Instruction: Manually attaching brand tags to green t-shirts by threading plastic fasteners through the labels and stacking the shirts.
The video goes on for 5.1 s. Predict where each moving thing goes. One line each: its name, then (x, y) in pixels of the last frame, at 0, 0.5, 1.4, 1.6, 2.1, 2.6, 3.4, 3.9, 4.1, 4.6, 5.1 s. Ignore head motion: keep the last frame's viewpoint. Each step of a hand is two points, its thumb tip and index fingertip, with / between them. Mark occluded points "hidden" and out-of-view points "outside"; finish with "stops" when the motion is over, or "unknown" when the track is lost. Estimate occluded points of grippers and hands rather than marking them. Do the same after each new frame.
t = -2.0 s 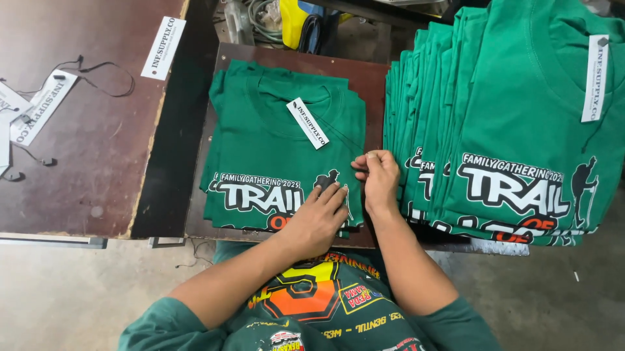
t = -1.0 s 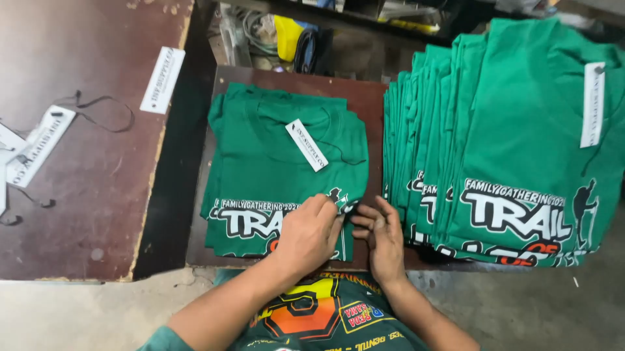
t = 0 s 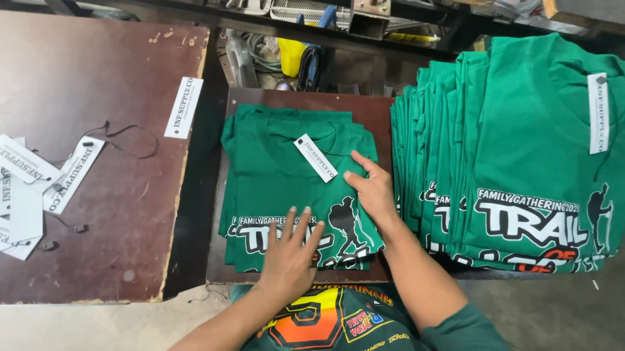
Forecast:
folded green t-shirt: (303, 193) (304, 189) (492, 108) (597, 133) (534, 164) (536, 165) (521, 161) stops
white brand tag with black cord: (73, 175) (73, 175) (73, 175) (73, 175) (73, 175) (73, 175) (73, 175) (73, 175) (73, 175) (79, 150) (92, 147)
left hand: (313, 269)/(322, 223) (285, 255)/(303, 226) (421, 211)/(454, 174) (614, 240)/outside (563, 133)/(564, 79) (550, 89)/(564, 55) (565, 111)/(565, 82) (340, 166)/(323, 156) (233, 116)/(218, 108) (74, 137)/(77, 129) (96, 144)/(95, 144)
right hand: (347, 172)/(354, 153) (349, 171)/(355, 148) (575, 35)/outside outside outside outside outside (550, 132)/(594, 87) (363, 129)/(355, 88) (140, 133)/(124, 121) (122, 137)/(117, 141)

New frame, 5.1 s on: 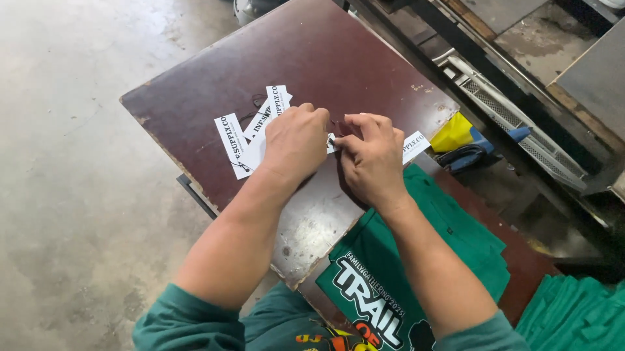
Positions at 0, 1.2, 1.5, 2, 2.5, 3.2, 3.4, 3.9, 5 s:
white brand tag with black cord: (328, 144) (318, 184) (355, 203) (383, 237) (367, 225) (370, 226) (371, 226) (378, 226) (379, 225)
left hand: (320, 135)/(317, 134) (391, 216)/(384, 209) (434, 230)/(423, 230) (445, 268)/(442, 260) (430, 236)/(425, 230) (456, 253)/(460, 251) (457, 245)/(460, 246) (469, 248)/(474, 238) (454, 210)/(456, 212)
right hand: (344, 147)/(338, 147) (404, 223)/(402, 223) (445, 246)/(449, 242) (447, 258)/(450, 251) (460, 252)/(469, 245) (470, 239)/(481, 239) (473, 238)/(481, 239) (470, 238)/(480, 238) (454, 239)/(454, 236)

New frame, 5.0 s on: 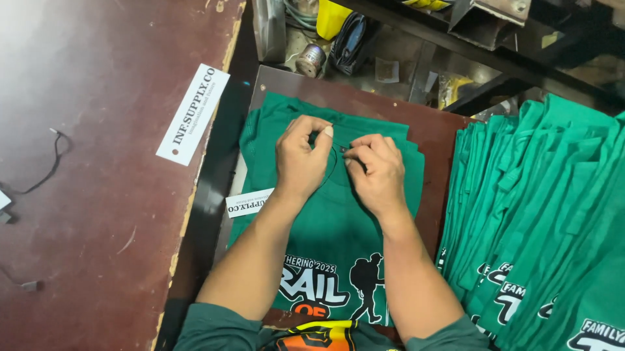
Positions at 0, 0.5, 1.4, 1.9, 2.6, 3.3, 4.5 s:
left hand: (327, 129)/(329, 132) (331, 135)/(331, 138) (344, 146)/(340, 147) (339, 138)/(341, 137) (335, 138)/(334, 138) (336, 136)/(335, 143) (337, 138)/(335, 146)
right hand: (349, 157)/(347, 154) (345, 144)/(351, 145) (351, 148)/(353, 148) stops

